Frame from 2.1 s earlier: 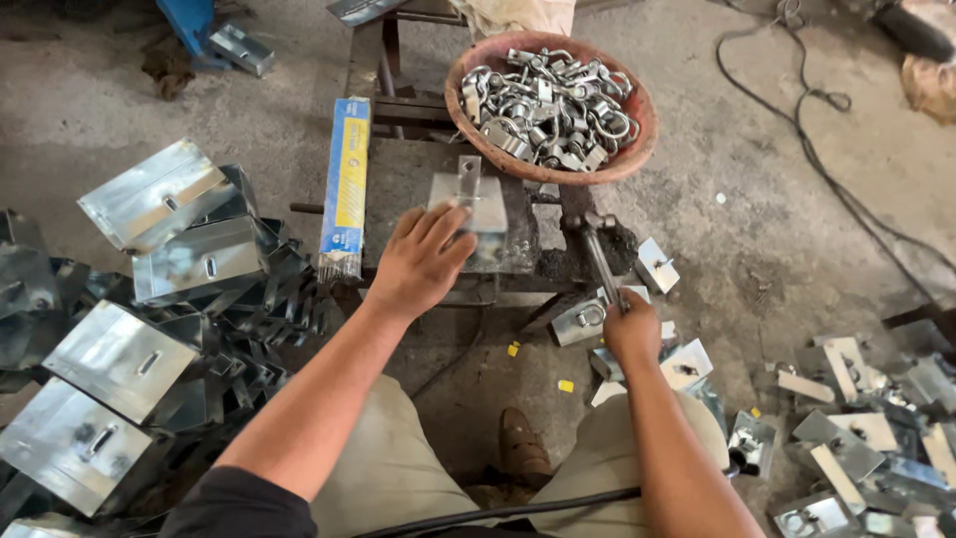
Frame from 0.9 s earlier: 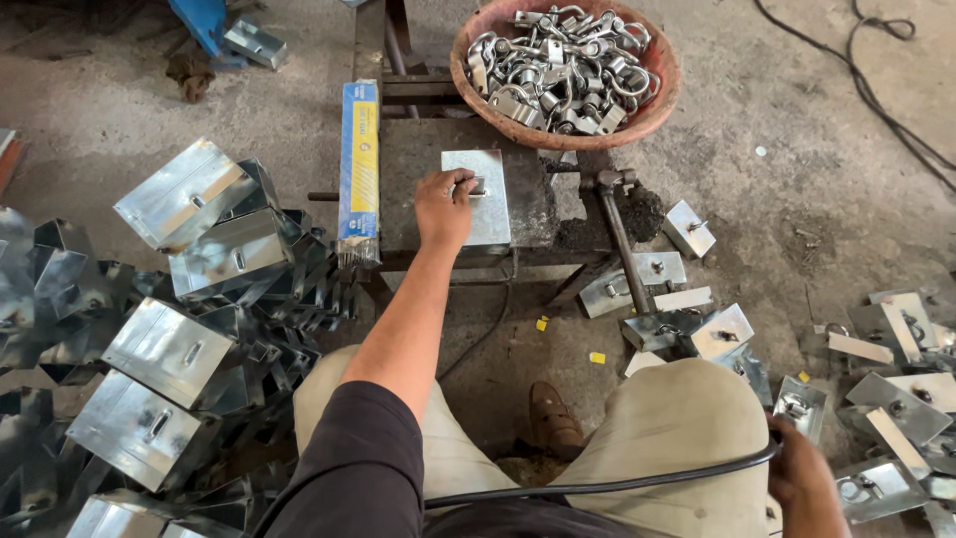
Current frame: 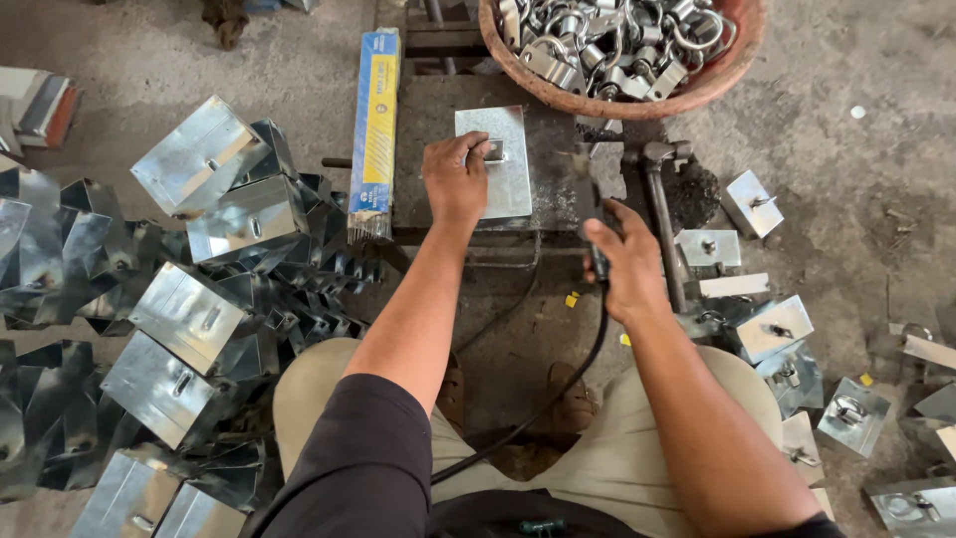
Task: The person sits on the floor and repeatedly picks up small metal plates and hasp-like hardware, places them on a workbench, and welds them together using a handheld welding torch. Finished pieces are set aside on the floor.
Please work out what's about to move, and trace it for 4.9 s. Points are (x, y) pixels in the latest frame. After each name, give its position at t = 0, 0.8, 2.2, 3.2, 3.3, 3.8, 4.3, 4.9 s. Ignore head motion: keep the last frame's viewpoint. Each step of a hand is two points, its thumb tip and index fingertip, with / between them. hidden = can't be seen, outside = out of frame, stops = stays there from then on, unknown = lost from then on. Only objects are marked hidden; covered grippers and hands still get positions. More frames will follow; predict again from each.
black welding electrode holder with cable: (596, 224) (546, 200) (547, 208) (599, 185) (607, 184) (657, 197) (620, 222) (555, 232)
galvanized metal box with ring hasp fitted: (494, 161) (495, 160) (497, 154) (479, 171) (469, 166) (482, 169) (506, 204) (516, 190)
left hand: (484, 146)/(483, 138) (485, 148)/(483, 142) (479, 145)/(483, 139) (525, 223)/(443, 183) (511, 215)/(435, 179) (424, 224)/(506, 216) (450, 246)/(454, 153) (450, 242)/(443, 162)
right hand: (590, 222)/(604, 199) (534, 229)/(560, 201) (530, 234)/(553, 196) (585, 209)/(611, 179) (591, 213)/(619, 182) (644, 223)/(671, 194) (609, 250)/(629, 219) (538, 265)/(570, 231)

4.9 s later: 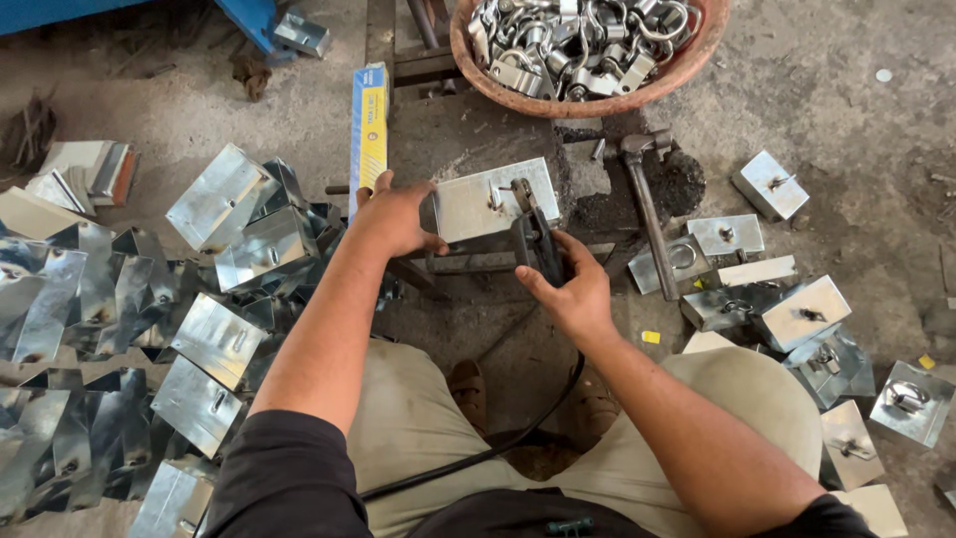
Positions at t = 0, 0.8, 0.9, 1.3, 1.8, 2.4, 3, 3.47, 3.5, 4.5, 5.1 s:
black welding electrode holder with cable: (536, 236) (538, 242) (539, 240) (536, 240) (540, 240) (524, 269) (516, 269) (514, 268) (513, 268) (523, 260) (527, 255)
left hand: (444, 258)/(431, 184) (446, 255)/(436, 182) (447, 254)/(437, 183) (448, 255)/(433, 181) (451, 250)/(435, 175) (576, 429)/(573, 384) (589, 409)/(589, 359) stops
right hand: (520, 270)/(555, 233) (521, 276)/(549, 235) (521, 275)/(549, 234) (522, 276)/(549, 237) (526, 271)/(557, 224) (537, 303)/(543, 267) (522, 296)/(525, 270) (522, 292)/(525, 267) (523, 292)/(525, 268) (529, 287)/(532, 264) (536, 281)/(541, 260)

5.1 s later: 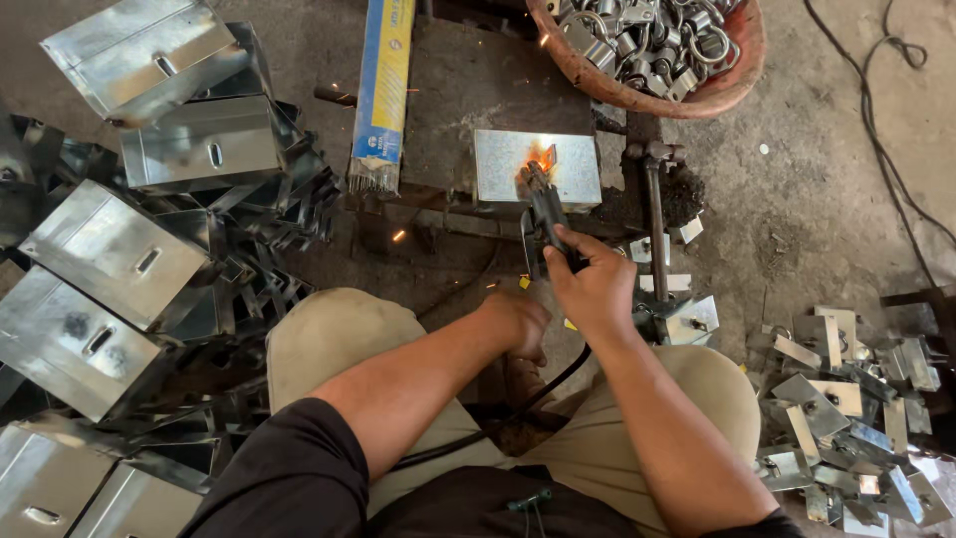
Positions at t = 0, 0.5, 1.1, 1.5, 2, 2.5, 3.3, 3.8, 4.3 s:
black welding electrode holder with cable: (547, 217) (522, 229) (543, 218) (549, 216) (557, 217) (637, 198) (784, 423) (734, 478) (742, 522)
galvanized metal box with ring hasp fitted: (536, 167) (536, 167) (536, 167) (536, 167) (536, 167) (536, 167) (540, 152) (496, 105) (657, 221)
left hand: (541, 368)/(537, 330) (545, 369)/(548, 330) (547, 371)/(542, 329) (549, 371)/(541, 332) (546, 368)/(542, 330) (551, 358)/(542, 325) (494, 204)/(488, 98) (465, 155)/(447, 76) (633, 258)/(709, 210)
right hand: (550, 246)/(558, 227) (532, 270)/(540, 246) (546, 250)/(555, 229) (555, 249)/(562, 228) (565, 242)/(565, 232) (691, 240)/(649, 204) (826, 437)/(786, 403) (763, 496)/(717, 457) outside/(728, 500)

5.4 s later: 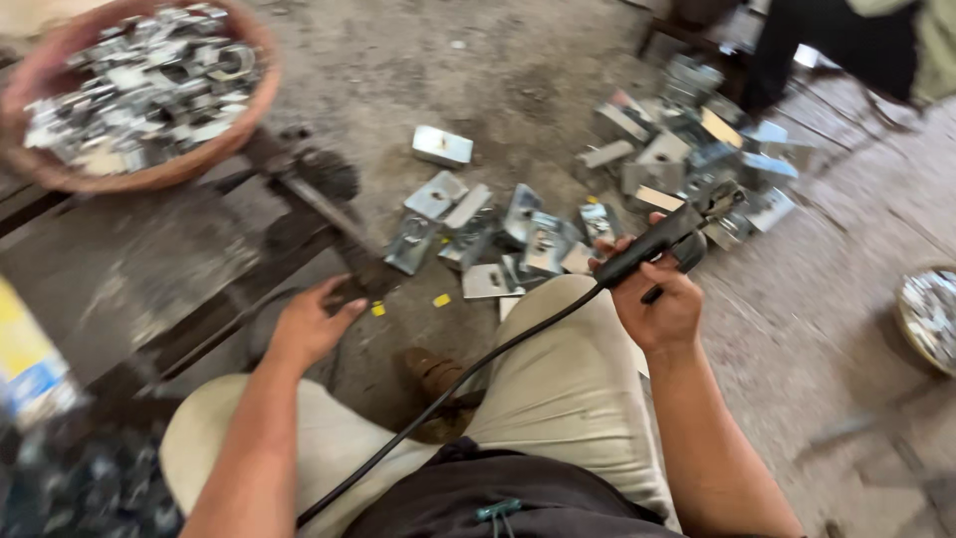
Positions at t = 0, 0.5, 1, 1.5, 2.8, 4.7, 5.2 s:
black welding electrode holder with cable: (669, 232) (446, 262) (406, 251) (402, 268) (386, 295) (481, 240) hidden
left hand: (364, 305)/(350, 276) (193, 357)/(180, 346) (76, 438)/(68, 452) (94, 440)/(90, 455) (258, 403)/(249, 395) (18, 485)/outside outside
right hand: (646, 271)/(651, 222) (431, 276)/(434, 236) (411, 282)/(411, 260) (402, 293)/(399, 256) (385, 321)/(386, 273) (474, 241)/(462, 241) unknown

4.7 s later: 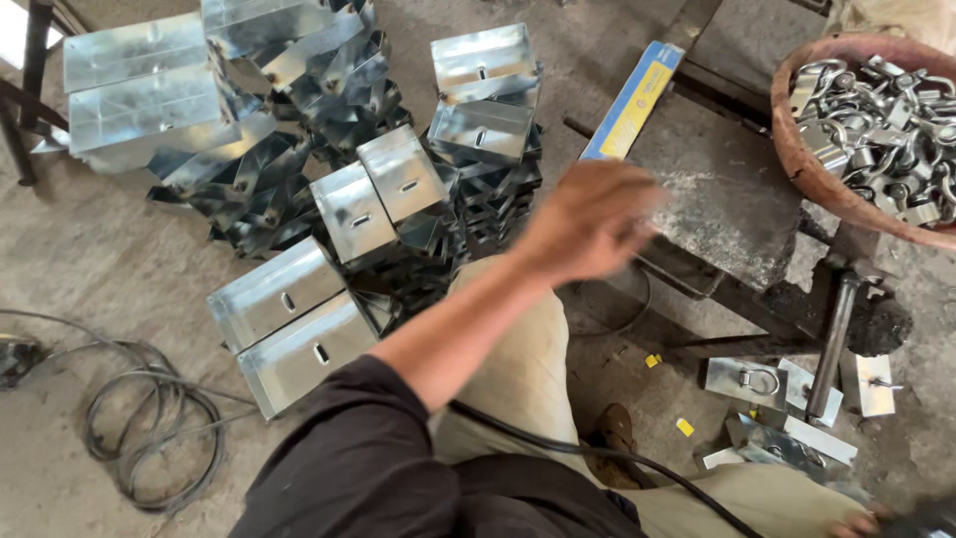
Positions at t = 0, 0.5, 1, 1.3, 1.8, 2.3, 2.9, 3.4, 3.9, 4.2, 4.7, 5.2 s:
ball-peen hammer: (834, 341) (834, 341) (834, 341) (834, 341) (834, 341) (834, 341) (834, 341) (796, 324) (851, 291) outside outside (817, 325)
black welding electrode holder with cable: (904, 523) hidden hidden hidden outside stops
slotted galvanized metal box: (484, 63) (480, 60) (555, 127) (662, 259) (671, 258) (675, 259) (675, 259) (675, 259) (675, 259) (675, 259) (675, 259) (720, 213)
steel ring hasp: hidden hidden hidden hidden hidden (912, 208) (830, 242) (674, 242) (683, 240) (679, 243) (672, 247) (714, 191)
left hand: (649, 229)/(656, 191) (489, 126)/(479, 75) (536, 133)/(531, 129) (610, 237)/(619, 241) (673, 244)/(684, 230) (942, 250)/(912, 214) (847, 232)/(820, 235) (689, 210)/(686, 201) (699, 214)/(689, 210) (701, 223)/(687, 218) (677, 223)/(683, 205) (697, 219)/(697, 218)

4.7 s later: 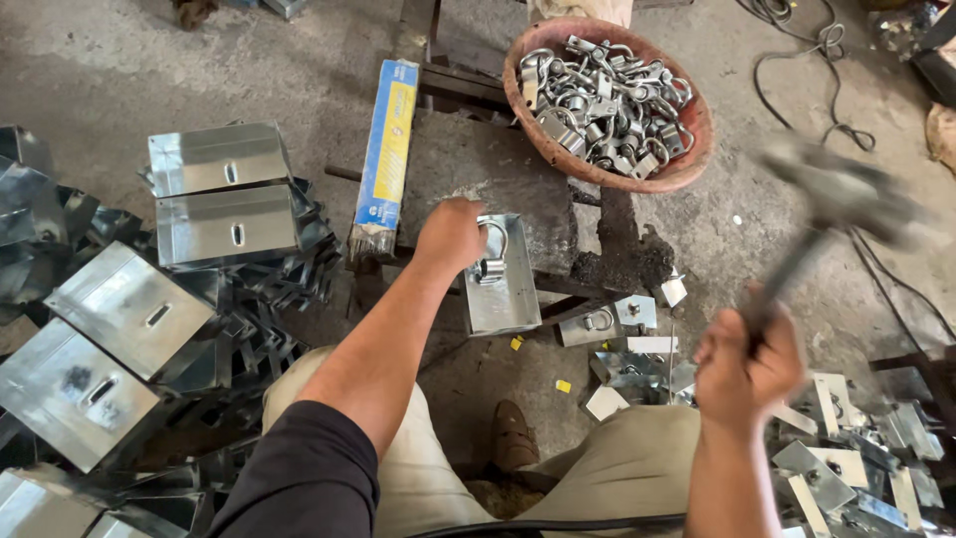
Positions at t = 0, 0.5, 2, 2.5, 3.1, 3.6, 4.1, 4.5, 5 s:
ball-peen hammer: (792, 262) (629, 279) (614, 292) (623, 293) (654, 304) (654, 304) (654, 304) (654, 304) (623, 291)
slotted galvanized metal box: (500, 276) (516, 231) (489, 263) (498, 272) (534, 295) (561, 273) (560, 298) (549, 293) (533, 290)
steel ring hasp: (490, 254) (503, 208) (471, 246) (485, 253) (545, 307) (574, 288) (547, 283) (532, 286) (514, 289)
left hand: (486, 229)/(485, 209) (498, 239)/(497, 240) (481, 251)/(478, 243) (489, 241)/(490, 233) (484, 259)/(493, 261) (612, 359)/(584, 319) (538, 270)/(525, 257) (514, 272)/(481, 266) (496, 278)/(466, 271)
right hand: (726, 318)/(736, 298) (628, 313)/(644, 299) (592, 317)/(610, 305) (599, 311)/(616, 299) (591, 306)/(566, 296) (605, 303)/(582, 292) (602, 301)/(582, 293) (598, 301)/(571, 297) (607, 307)/(635, 295)

